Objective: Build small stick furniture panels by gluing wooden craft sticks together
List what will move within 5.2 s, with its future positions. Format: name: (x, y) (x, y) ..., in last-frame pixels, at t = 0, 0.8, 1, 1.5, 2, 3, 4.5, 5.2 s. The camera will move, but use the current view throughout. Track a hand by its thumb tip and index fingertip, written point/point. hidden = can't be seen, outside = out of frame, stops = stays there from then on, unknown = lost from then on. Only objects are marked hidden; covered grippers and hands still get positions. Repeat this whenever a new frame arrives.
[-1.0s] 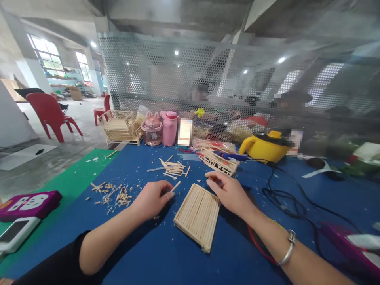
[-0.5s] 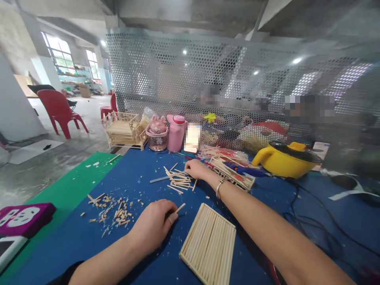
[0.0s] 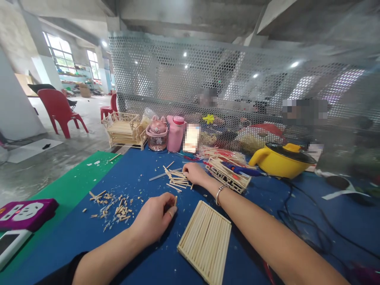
flat wooden stick panel: (205, 241) (205, 241) (205, 241) (206, 232) (199, 245) (200, 242) (205, 230) (203, 229)
left hand: (173, 207)/(175, 210) (172, 205)/(173, 200) (182, 213)/(178, 209) (185, 242)/(179, 230) (182, 234)/(183, 232) (179, 232)/(182, 235) (181, 233)/(183, 234) (185, 234)/(181, 233)
right hand: (181, 173)/(181, 169) (188, 172)/(188, 167) (188, 175)/(189, 170) (197, 188)/(194, 186) (185, 226)/(177, 225) (187, 221)/(180, 216) (218, 212)/(213, 204) (228, 206)/(220, 206)

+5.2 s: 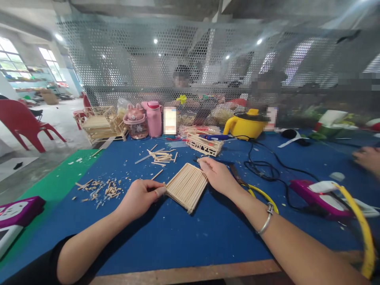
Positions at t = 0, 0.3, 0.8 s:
right hand: (202, 161)/(197, 165) (204, 162)/(205, 173) (202, 162)/(202, 171)

